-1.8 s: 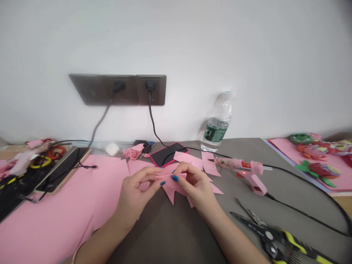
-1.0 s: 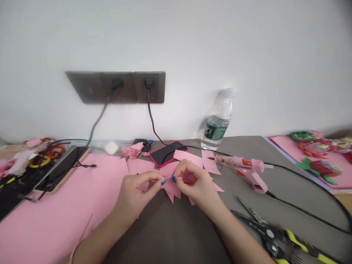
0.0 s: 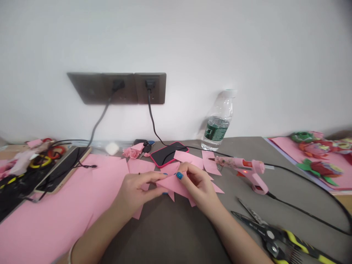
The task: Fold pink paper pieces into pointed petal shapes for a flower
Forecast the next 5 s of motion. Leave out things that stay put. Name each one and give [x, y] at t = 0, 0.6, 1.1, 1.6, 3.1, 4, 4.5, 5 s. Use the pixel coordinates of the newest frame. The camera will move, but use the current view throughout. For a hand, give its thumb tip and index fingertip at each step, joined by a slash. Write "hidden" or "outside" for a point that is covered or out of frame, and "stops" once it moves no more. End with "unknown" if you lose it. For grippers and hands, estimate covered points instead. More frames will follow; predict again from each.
pink folded paper sheet: [172, 182] [169, 189] [172, 182] [176, 176] [173, 187] [174, 184] stops
left hand: [165, 185]/[167, 178] [170, 184]/[167, 189] [166, 180]/[161, 187] [159, 173]/[158, 174] [163, 184]/[169, 187] [164, 183]/[165, 185] [165, 182]/[167, 186] [163, 181]/[164, 185]
right hand: [177, 170]/[181, 181] [173, 179]/[175, 191] [176, 173]/[180, 185] [188, 163]/[193, 176] [170, 179]/[174, 188] [171, 176]/[175, 185] stops

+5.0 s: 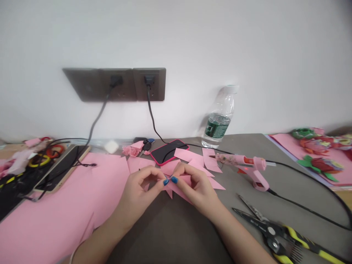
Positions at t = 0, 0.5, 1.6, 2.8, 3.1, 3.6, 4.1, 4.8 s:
pink folded paper sheet: [175, 182] [171, 182] [172, 178] [170, 177] [168, 176] [170, 179] [173, 173] [172, 184]
left hand: [163, 179]/[164, 184] [165, 178]/[162, 181] [166, 179]/[163, 177] [161, 175]/[161, 178] [150, 166]/[149, 168] [162, 177]/[160, 180] [152, 170]/[147, 173] [166, 181]/[161, 184]
right hand: [172, 174]/[174, 184] [172, 173]/[175, 181] [173, 174]/[175, 179] [171, 173]/[173, 180] [174, 170]/[176, 176] [170, 173]/[172, 180] [179, 167]/[180, 173] [167, 179]/[168, 184]

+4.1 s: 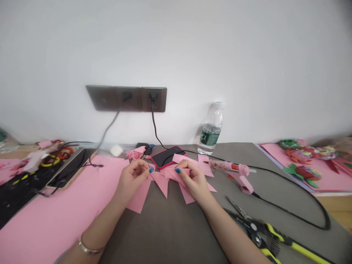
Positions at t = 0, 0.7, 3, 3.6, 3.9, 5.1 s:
pink folded paper sheet: [172, 173] [171, 182] [129, 170] [167, 167] [166, 166] [165, 160]
left hand: [154, 170]/[149, 172] [166, 180]/[161, 183] [138, 252]/[134, 234] [166, 159]/[160, 161] [166, 162]/[164, 163] [160, 156]/[160, 166]
right hand: [177, 167]/[177, 174] [167, 177]/[167, 183] [123, 181]/[123, 183] [167, 155]/[168, 159] [166, 157]/[166, 152] [171, 158]/[168, 154]

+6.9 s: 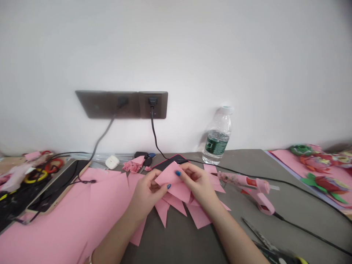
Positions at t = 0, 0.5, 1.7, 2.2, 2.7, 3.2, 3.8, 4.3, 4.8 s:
pink folded paper sheet: [173, 180] [174, 204] [175, 198] [175, 188] [175, 182] [178, 182] [180, 174] [170, 181] [159, 169]
narrow pink paper strip: hidden hidden hidden [160, 180] [157, 176] [160, 180] [154, 174] hidden hidden
left hand: [171, 183]/[168, 182] [167, 182]/[162, 191] [166, 181]/[165, 193] [165, 179]/[163, 186] [161, 175]/[162, 179] [164, 178]/[162, 191] [155, 172]/[147, 187] [166, 186]/[166, 178] [156, 171]/[153, 167]
right hand: [176, 170]/[177, 174] [169, 188]/[169, 193] [170, 181]/[173, 189] [175, 174]/[177, 175] [175, 172]/[172, 170] [179, 168]/[181, 176] [185, 164]/[186, 169] [177, 175]/[174, 172] [178, 182]/[169, 169]

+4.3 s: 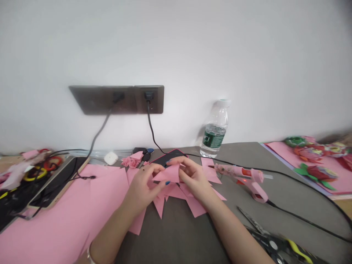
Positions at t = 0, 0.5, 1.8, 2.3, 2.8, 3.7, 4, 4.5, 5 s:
pink folded paper sheet: [168, 175] [157, 163] [185, 161] [188, 178] [189, 185] hidden hidden hidden hidden
pink folded paper sheet: [174, 191] [174, 191] [174, 191] [177, 193] [168, 191] [168, 165] [167, 175] [164, 168] [163, 175]
pointed pink paper triangle: [159, 205] [159, 205] [166, 227] [167, 233] stops
left hand: [164, 179]/[164, 172] [154, 165]/[151, 161] [160, 199]/[170, 204] [170, 194]/[174, 188] [174, 203]/[176, 181] [161, 169]/[162, 167] [162, 174]/[165, 166] [156, 165]/[154, 166] [158, 168]/[153, 159]
right hand: [175, 169]/[172, 165] [176, 175]/[167, 163] [196, 157]/[190, 153] [199, 175]/[191, 167] [200, 178]/[190, 171] [172, 169]/[171, 161] [174, 169]/[170, 160] [171, 170]/[175, 174] [172, 171]/[170, 164]

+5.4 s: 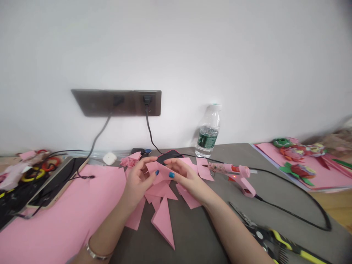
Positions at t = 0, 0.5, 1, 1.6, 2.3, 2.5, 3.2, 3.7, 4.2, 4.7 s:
pink folded paper sheet: [160, 172] [166, 177] [166, 174] [166, 170] [169, 183] [172, 195] [175, 196] [169, 185] [174, 181] [165, 180]
left hand: [156, 171]/[156, 159] [159, 171]/[159, 174] [160, 171]/[159, 169] [158, 171]/[158, 177] [164, 175]/[161, 184] [163, 177]/[161, 185] [166, 180]/[162, 187] [158, 172]/[154, 184] [160, 175]/[159, 183] [151, 167]/[147, 177]
right hand: [167, 172]/[166, 165] [171, 168]/[168, 160] [174, 164]/[176, 166] [170, 168]/[172, 168] [171, 167]/[173, 172] [164, 179]/[167, 181] [166, 178]/[170, 182] [168, 169]/[171, 175] [170, 165]/[176, 173] [171, 167]/[172, 169]

